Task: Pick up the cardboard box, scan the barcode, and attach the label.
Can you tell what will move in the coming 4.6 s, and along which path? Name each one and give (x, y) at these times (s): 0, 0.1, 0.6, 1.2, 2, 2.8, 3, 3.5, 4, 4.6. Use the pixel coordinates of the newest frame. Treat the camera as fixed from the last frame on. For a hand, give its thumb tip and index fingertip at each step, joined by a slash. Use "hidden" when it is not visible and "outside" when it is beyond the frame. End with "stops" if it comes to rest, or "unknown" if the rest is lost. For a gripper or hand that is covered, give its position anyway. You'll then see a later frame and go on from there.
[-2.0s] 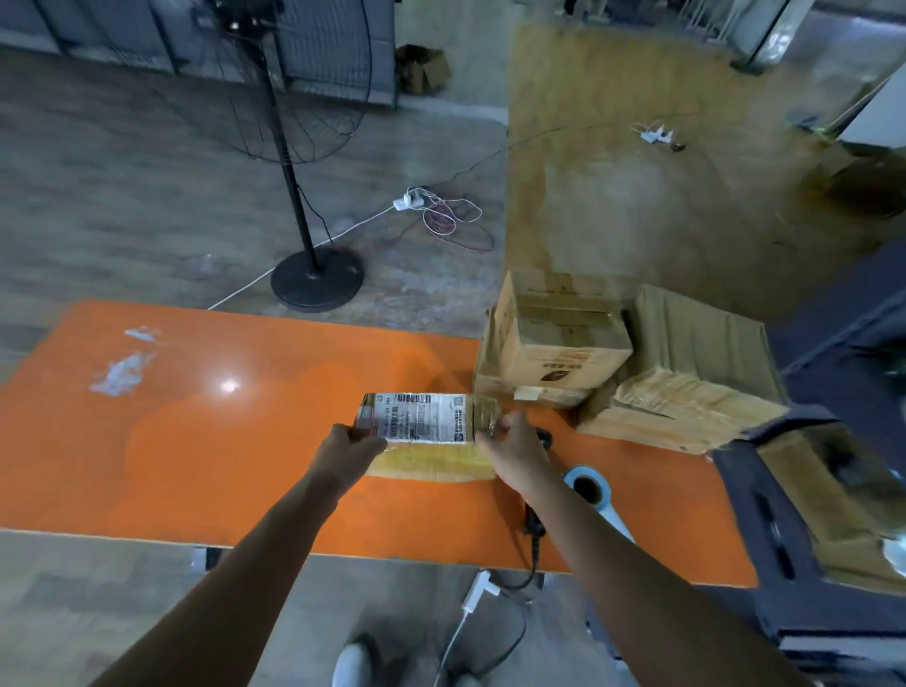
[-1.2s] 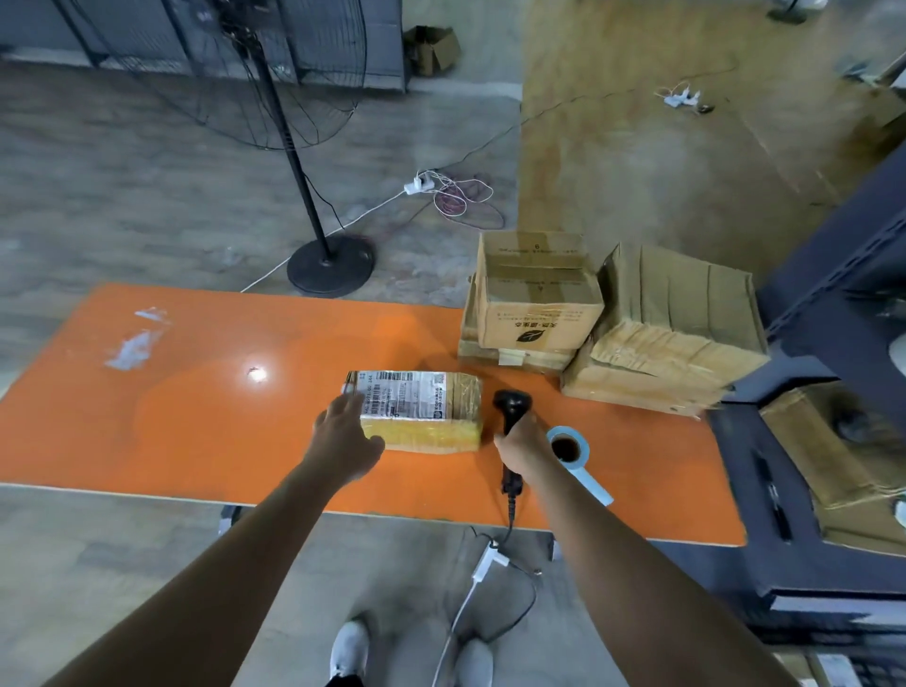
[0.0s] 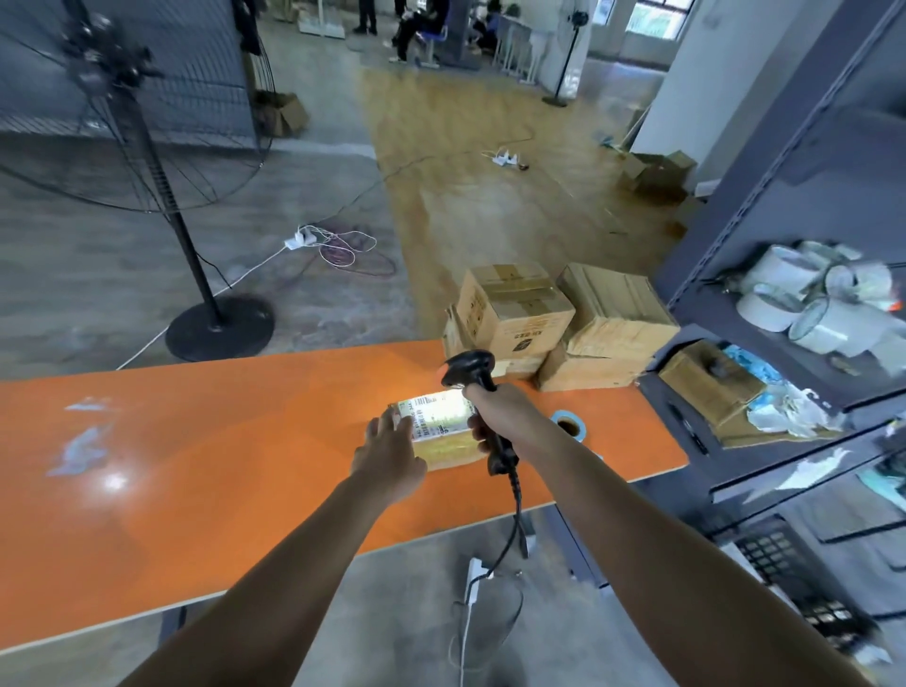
black barcode scanner: (484, 404) (485, 405) (546, 402) (535, 421) (544, 435) stops
blue label roll: (568, 426) (568, 426) (568, 426) (568, 426) (585, 441) (509, 369) (500, 370) (494, 368) (497, 371) (502, 372)
left hand: (414, 458)/(408, 422) (416, 457)/(408, 417) (457, 435)/(444, 396) (484, 438)/(468, 400) (519, 436)/(502, 401) (500, 385)/(478, 355) (494, 388)/(468, 349) (484, 391)/(476, 344) (489, 391)/(478, 342) (485, 390)/(490, 383)
right hand: (467, 397)/(468, 410) (468, 398)/(470, 412) (524, 409)/(523, 414) (509, 435)/(510, 442) (559, 427)/(548, 417) (520, 366)/(516, 338) (508, 371)/(507, 340) (512, 356)/(502, 339) (511, 359)/(516, 359) (525, 343)/(517, 346)

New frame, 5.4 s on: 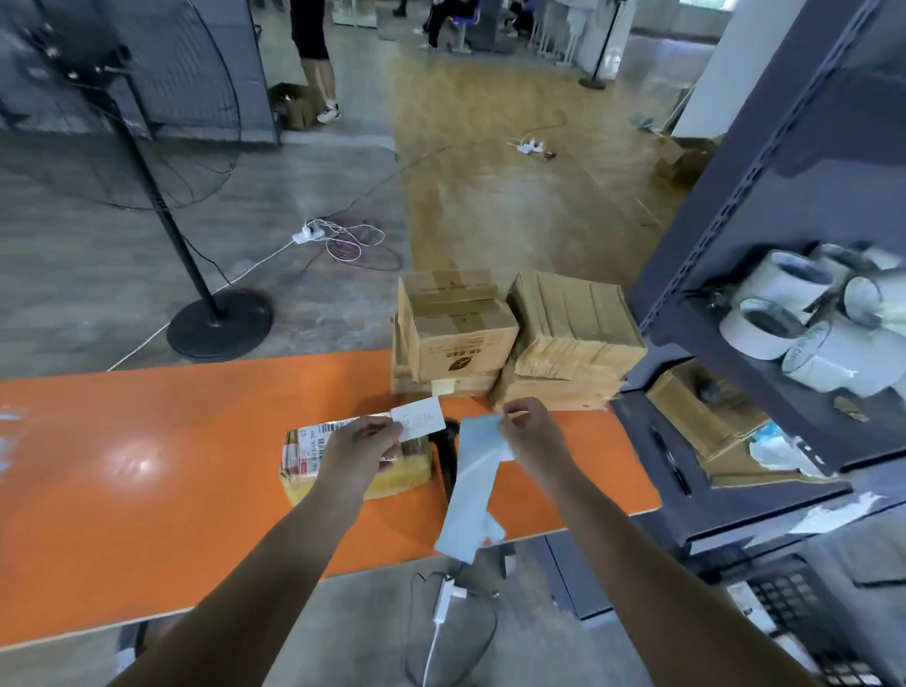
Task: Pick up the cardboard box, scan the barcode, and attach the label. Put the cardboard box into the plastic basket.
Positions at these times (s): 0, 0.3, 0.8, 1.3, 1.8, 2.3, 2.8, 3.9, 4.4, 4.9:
yellow-taped cardboard box: (371, 465) (371, 465) (371, 465) (371, 465) (371, 465) (371, 465) (352, 452) (403, 492) outside hidden
blue label roll: (486, 438) (521, 467) (513, 474) (521, 463) (521, 463) (521, 463) (521, 463) (521, 463) (521, 463) hidden
small white label: (418, 418) (471, 445) (461, 447) (401, 452) (378, 444) (381, 451) (374, 452) (440, 438) outside outside
left hand: (399, 427)/(401, 426) (453, 450)/(456, 451) (441, 455)/(446, 452) (380, 463)/(387, 462) (351, 440)/(348, 438) (357, 447)/(360, 442) (339, 460)/(286, 430) unknown
right hand: (506, 423)/(502, 414) (524, 454)/(527, 450) (506, 432)/(503, 446) (416, 439)/(420, 452) (392, 425)/(399, 437) (390, 428)/(407, 428) (387, 444)/(420, 408) (446, 470)/(493, 416) outside unknown

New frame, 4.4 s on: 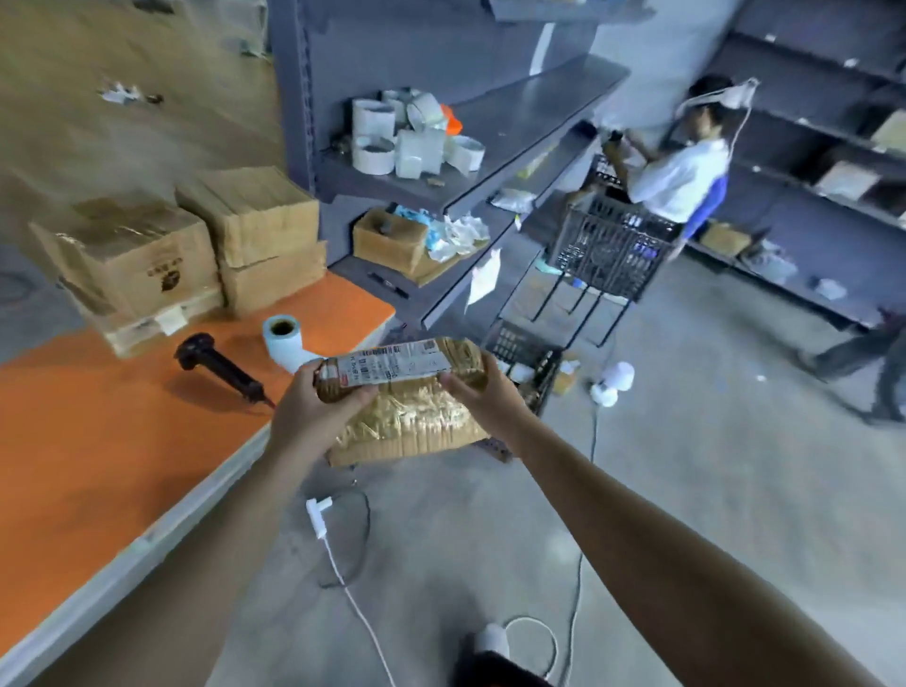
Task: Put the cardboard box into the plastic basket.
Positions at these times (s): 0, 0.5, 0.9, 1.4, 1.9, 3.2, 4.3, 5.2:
yellow-taped cardboard box: (402, 401) (669, 466) (829, 486) (773, 395) (681, 302) (505, 377) (468, 401) (469, 402)
small white label: (419, 364) (696, 436) (858, 458) (793, 369) (697, 281) hidden hidden hidden
left hand: (377, 386)/(339, 368) (670, 445)/(621, 416) (842, 468)/(770, 438) (782, 378)/(740, 366) (678, 301)/(673, 297) (518, 383)/(505, 381) (494, 400)/(477, 394) (576, 314)/(549, 318)
right hand: (441, 377)/(463, 359) (717, 454)/(724, 450) (882, 472)/(879, 466) (812, 377)/(808, 371) (709, 287)/(707, 280) (514, 356)/(510, 349) (496, 394)/(481, 375) (575, 310)/(554, 297)

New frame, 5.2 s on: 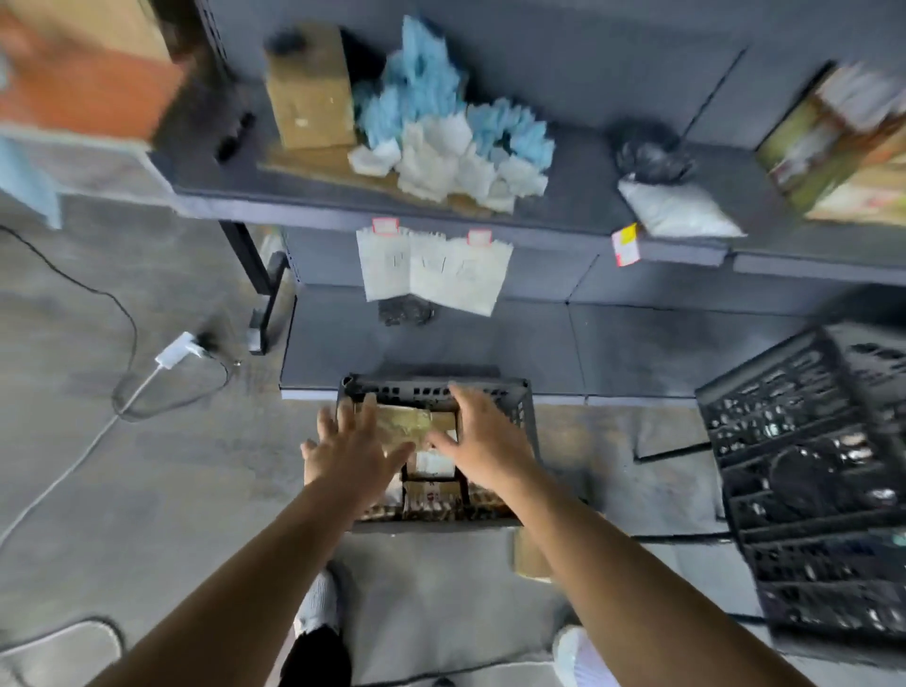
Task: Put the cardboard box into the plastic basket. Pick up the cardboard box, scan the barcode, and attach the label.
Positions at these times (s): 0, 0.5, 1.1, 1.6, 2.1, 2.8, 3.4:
left hand: (414, 436)/(368, 386) (187, 442)/(55, 353) unknown
right hand: (423, 427)/(452, 379) (290, 374)/(356, 264) unknown

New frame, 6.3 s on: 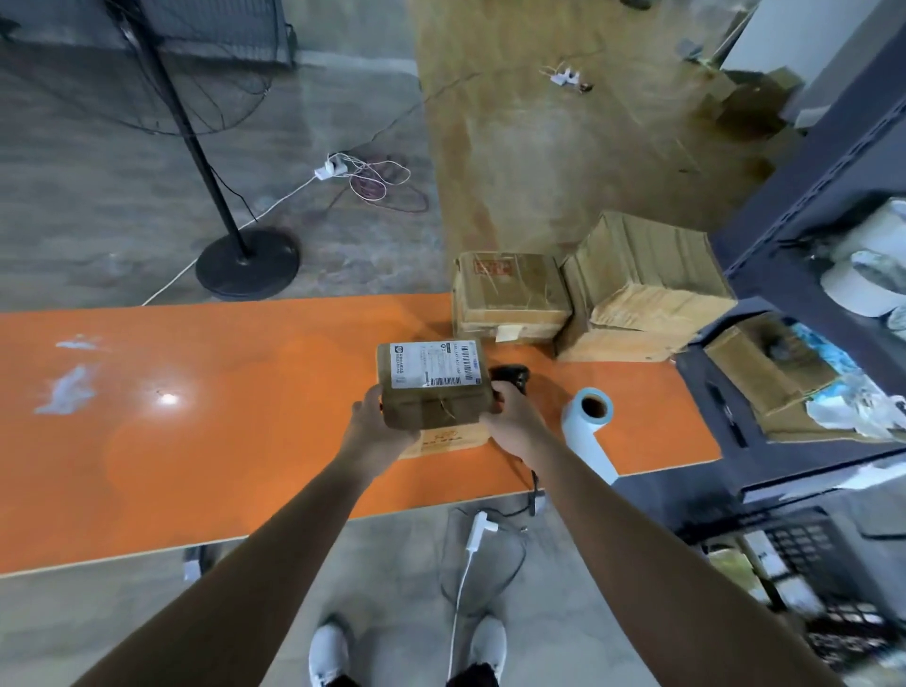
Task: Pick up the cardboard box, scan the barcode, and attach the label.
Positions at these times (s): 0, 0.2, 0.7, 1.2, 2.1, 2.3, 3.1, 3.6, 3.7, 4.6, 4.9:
black barcode scanner: (512, 382) (512, 382) (513, 406) (516, 402) (467, 358) (455, 357) (513, 370) (526, 392) (526, 393) (529, 404) (529, 404)
blue label roll: (589, 411) (589, 411) (589, 411) (589, 411) (589, 411) (589, 411) (589, 411) (589, 411) (589, 411) (561, 389) (548, 350)
brown cardboard box with leaf logo: (435, 394) (432, 392) (435, 393) (443, 396) (425, 389) (424, 389) (434, 382) (424, 384) (423, 384) stops
left hand: (417, 427)/(386, 383) (429, 423)/(394, 370) (452, 414)/(390, 374) (437, 416)/(429, 344) (429, 421)/(398, 363) (420, 425)/(390, 364) (453, 402)/(422, 353) (494, 404)/(464, 355) (501, 404)/(471, 354) (533, 392)/(514, 366) (540, 365)/(522, 337)
right hand: (484, 414)/(487, 385) (494, 388)/(495, 378) (502, 419)/(514, 417) (500, 411)/(500, 407) (450, 359)/(455, 367) (438, 355)/(441, 369) (498, 372)/(499, 377) (518, 403)/(521, 402) (519, 403)/(521, 401) (575, 389)/(573, 368) (568, 365)/(573, 332)

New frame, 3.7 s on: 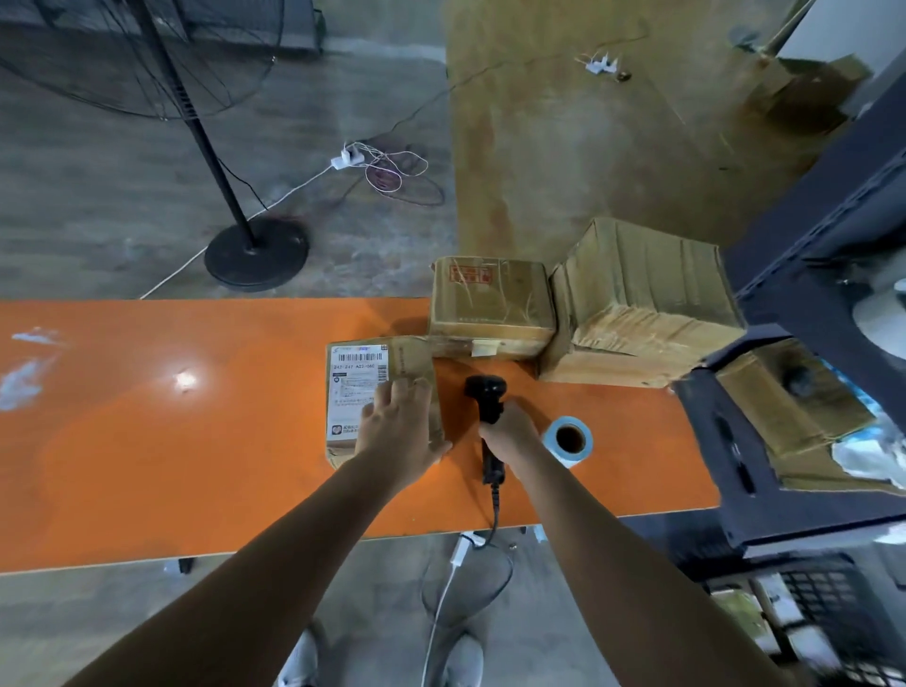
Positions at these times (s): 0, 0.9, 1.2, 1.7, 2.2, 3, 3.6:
blue label roll: (568, 441) (531, 419) (501, 383) (428, 369) (415, 368) (436, 387) (545, 423)
small white label: hidden hidden (501, 378) (431, 363) (418, 362) (430, 389) (477, 381)
left hand: (453, 435)/(426, 374) (484, 427)/(471, 393) (483, 402)/(468, 366) (415, 396)/(400, 332) (397, 395)/(386, 326) (408, 399)/(415, 385) (450, 393)/(443, 407)
right hand: (484, 429)/(488, 427) (543, 421)/(545, 396) (522, 401)/(533, 361) (465, 368)/(462, 331) (453, 355)/(450, 340) (497, 360)/(493, 343) (577, 401)/(575, 389)

